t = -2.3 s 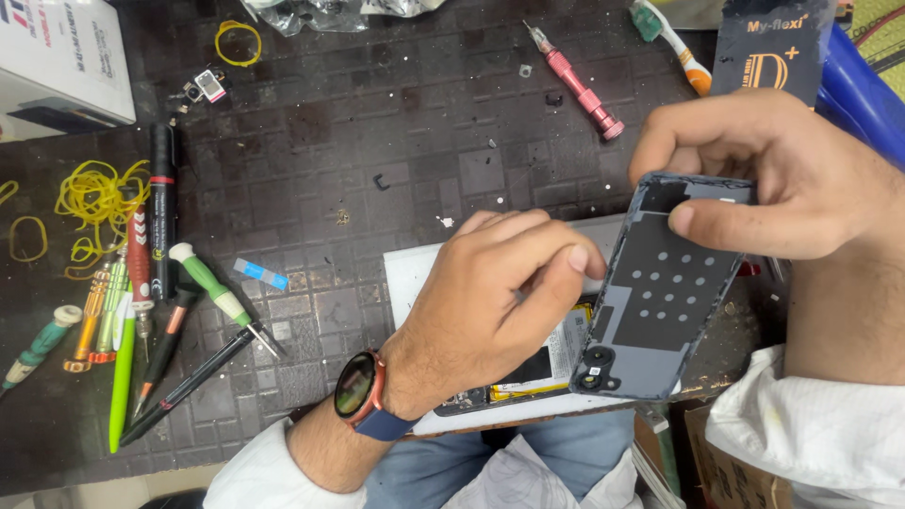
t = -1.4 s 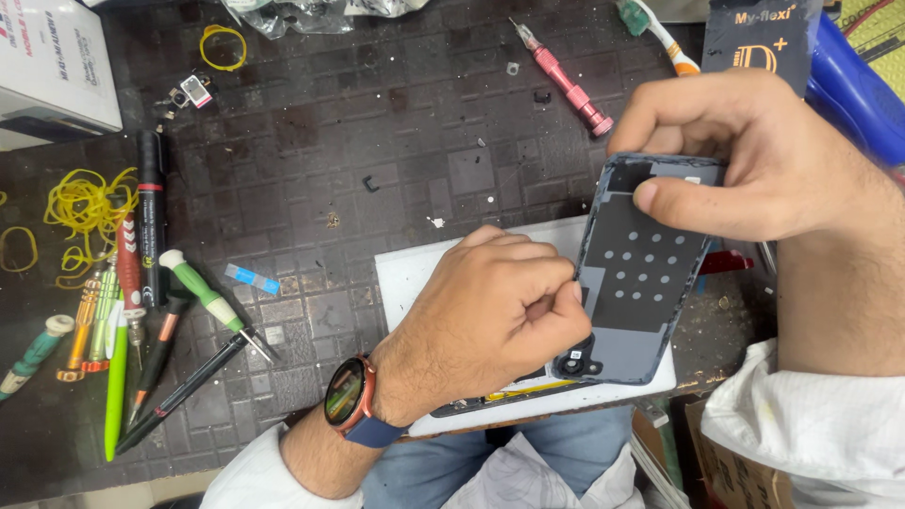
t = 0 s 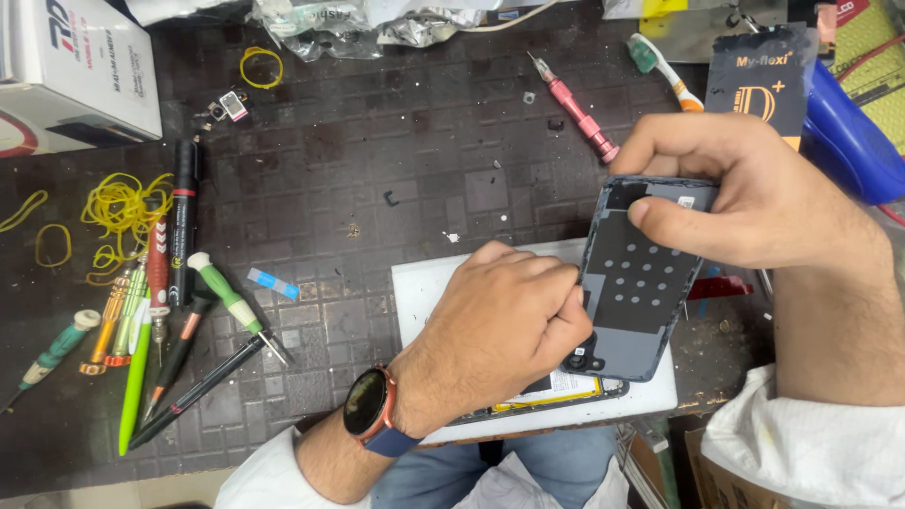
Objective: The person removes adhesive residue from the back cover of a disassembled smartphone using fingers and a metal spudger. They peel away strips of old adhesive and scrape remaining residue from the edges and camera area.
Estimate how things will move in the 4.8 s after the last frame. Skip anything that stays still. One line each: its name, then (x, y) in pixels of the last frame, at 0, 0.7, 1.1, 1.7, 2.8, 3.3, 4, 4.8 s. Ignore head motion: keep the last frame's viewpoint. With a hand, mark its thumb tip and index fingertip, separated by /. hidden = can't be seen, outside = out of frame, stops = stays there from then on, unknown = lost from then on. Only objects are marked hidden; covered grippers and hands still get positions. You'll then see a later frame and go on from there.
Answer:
gray smartphone back cover: (639, 277) (638, 269) (644, 262) (641, 274) (643, 266) (646, 273) (631, 281) (675, 222)
left hand: (582, 307)/(552, 319) (570, 279)/(560, 305) (587, 280)/(576, 273) (586, 300)/(567, 301) (584, 275)/(581, 263) (585, 290)/(576, 284) (576, 292)/(557, 307) (600, 284)/(580, 292)
right hand: (640, 218)/(623, 191) (644, 209)/(623, 192) (650, 201)/(635, 187) (638, 217)/(620, 189) (645, 209)/(628, 189) (639, 218)/(620, 194) (626, 224)/(612, 204) (700, 133)/(688, 124)

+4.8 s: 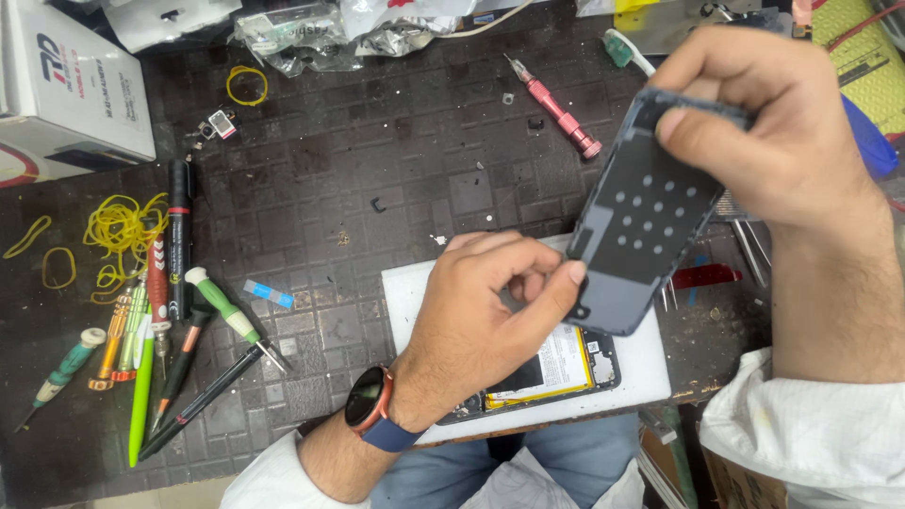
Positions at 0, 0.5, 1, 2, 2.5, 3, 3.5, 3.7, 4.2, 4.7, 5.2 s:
gray smartphone back cover: (652, 212) (621, 187) (639, 264) (598, 251) (610, 267) (635, 223) (621, 226) (621, 226) (647, 214) (633, 219) (621, 222)
left hand: (580, 276)/(564, 285) (507, 213)/(491, 237) (544, 241)/(539, 244) (543, 270)/(526, 289) (552, 282)/(523, 306) (579, 279)/(547, 303) (559, 287)/(532, 304) (559, 285)/(531, 302) (541, 253)/(552, 264) (568, 273)/(562, 264) (555, 266)/(549, 258)
right hand: (673, 124)/(661, 116) (734, 199)/(679, 179) (631, 270)/(586, 250) (596, 247)/(577, 231) (598, 232)/(604, 221) (628, 169)/(671, 179) (615, 178)/(671, 184) (613, 180)/(662, 189) (646, 156)/(685, 169) (618, 162)/(650, 180) (605, 169)/(619, 188)

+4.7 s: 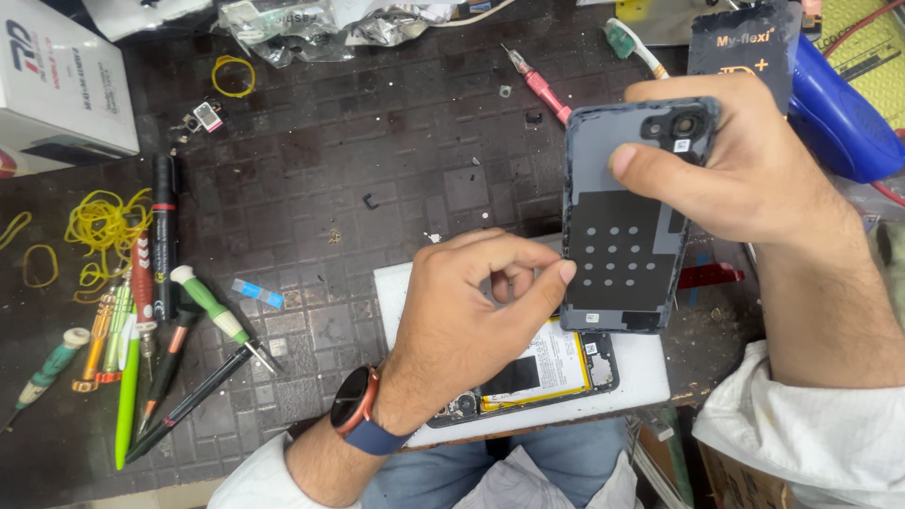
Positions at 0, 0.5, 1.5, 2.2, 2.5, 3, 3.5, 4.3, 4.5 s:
gray smartphone back cover: (632, 218) (620, 220) (609, 266) (655, 260) (621, 252) (635, 231) (628, 226) (642, 222) (646, 223)
left hand: (565, 275)/(558, 265) (552, 267)/(545, 258) (555, 300)/(527, 298) (561, 275)/(531, 304) (576, 292)/(529, 313) (571, 293)/(553, 307) (557, 293)/(526, 315) (558, 289)/(551, 305) (570, 291)/(528, 319)
right hand: (617, 158)/(650, 177) (603, 165)/(618, 185) (592, 217)/(593, 227) (647, 197)/(616, 164) (616, 182)/(600, 190) (639, 154)/(623, 151) (622, 159)/(636, 174) (644, 149)/(639, 156) (642, 151)/(639, 159)

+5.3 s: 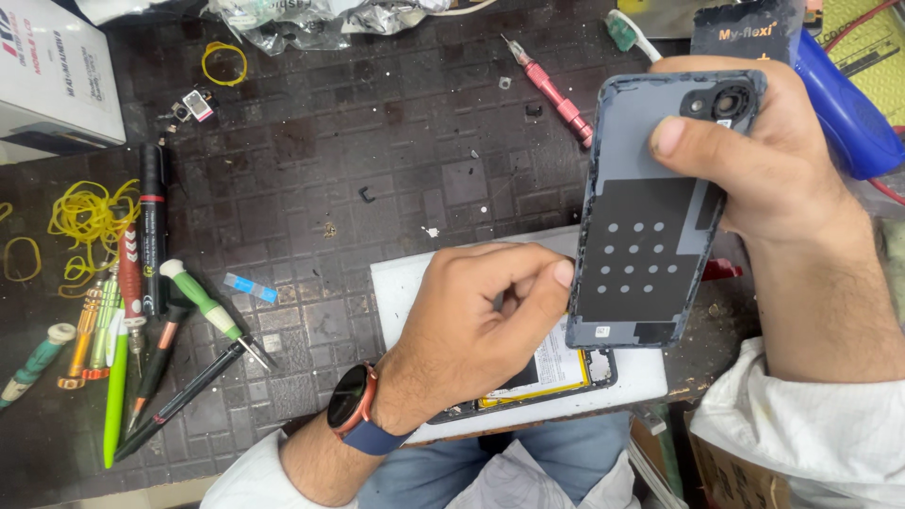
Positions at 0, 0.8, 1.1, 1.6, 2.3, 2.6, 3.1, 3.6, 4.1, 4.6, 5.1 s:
gray smartphone back cover: (656, 215) (634, 218) (618, 220) (633, 205) (639, 201) (616, 206) (617, 206) (623, 194) (614, 194) (607, 195) (603, 195)
left hand: (571, 274)/(572, 282) (556, 286)/(549, 289) (541, 274)/(544, 280) (530, 240)/(538, 233) (549, 257)/(542, 257) (543, 264)/(524, 274) (541, 267)/(523, 261) (537, 243)/(524, 250) (531, 241)/(522, 244) (521, 238)/(522, 233) (517, 240)/(504, 238)
right hand: (667, 138)/(642, 111) (625, 156)/(631, 168) (608, 168)/(634, 183) (638, 134)/(629, 144) (639, 124)/(626, 127) (613, 141)/(612, 152) (614, 131)/(605, 129) (629, 119)/(612, 117) (608, 130)/(606, 136) (609, 143)/(621, 156) (596, 141)/(629, 165)

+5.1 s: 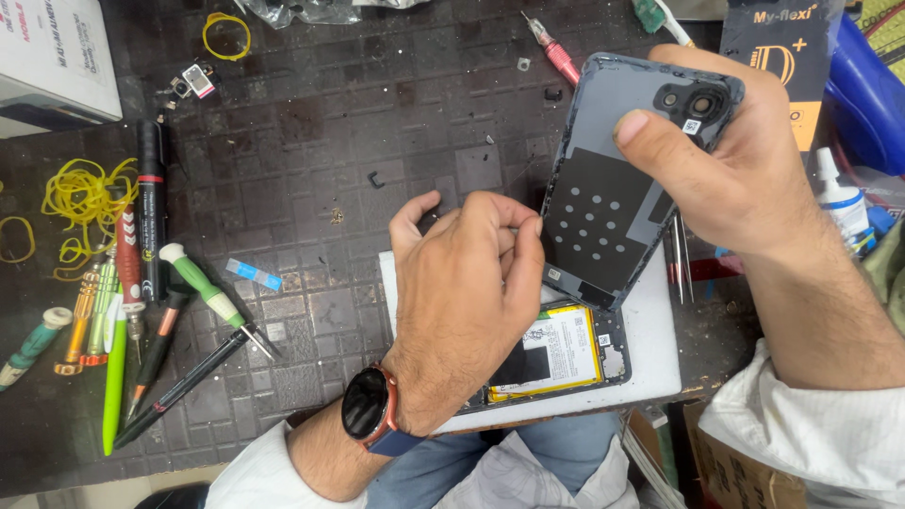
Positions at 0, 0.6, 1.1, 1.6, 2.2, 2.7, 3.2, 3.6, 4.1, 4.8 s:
gray smartphone back cover: (629, 185) (644, 164) (657, 176) (654, 189) (660, 142) (538, 224) (529, 234) (542, 243) stops
left hand: (535, 231)/(522, 228) (536, 222)/(531, 216) (556, 233)/(551, 240) (558, 252)/(557, 248) (545, 238)/(544, 232) (488, 200)/(493, 200) (515, 209)/(506, 207) (536, 221)/(519, 196) (537, 222)/(520, 196) (530, 219)/(512, 201)
right hand: (625, 128)/(658, 154) (657, 91)/(639, 83) (661, 105)/(645, 90) (665, 121)/(680, 135) (697, 55)/(684, 70) (743, 58)/(768, 9) (579, 184)/(584, 164) (572, 190)/(578, 173) (563, 192)/(586, 188) (572, 185)/(593, 179)

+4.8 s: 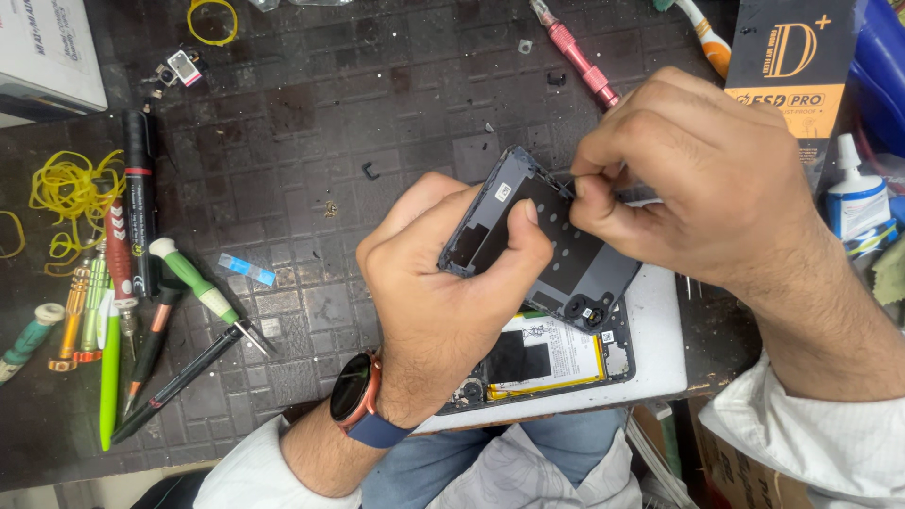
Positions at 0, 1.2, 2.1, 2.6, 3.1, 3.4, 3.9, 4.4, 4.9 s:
gray smartphone back cover: (542, 243) (542, 245) (548, 259) (546, 262) (541, 268) (540, 270) (566, 252) (672, 169) (651, 254)
left hand: (532, 212)/(512, 193) (534, 209)/(513, 216) (537, 220)/(517, 209) (536, 216)/(522, 220) (537, 220)/(530, 213) (538, 227)/(531, 224) (519, 190)/(524, 207) (576, 271)/(583, 241) (585, 262)/(592, 243)
right hand: (578, 174)/(601, 168) (578, 210)/(585, 173) (575, 203)/(596, 191) (610, 182)/(621, 157) (580, 225)/(579, 210) (575, 234)/(598, 215) (674, 284)/(635, 196) (799, 56)/(777, 37) (748, 200)/(674, 89)

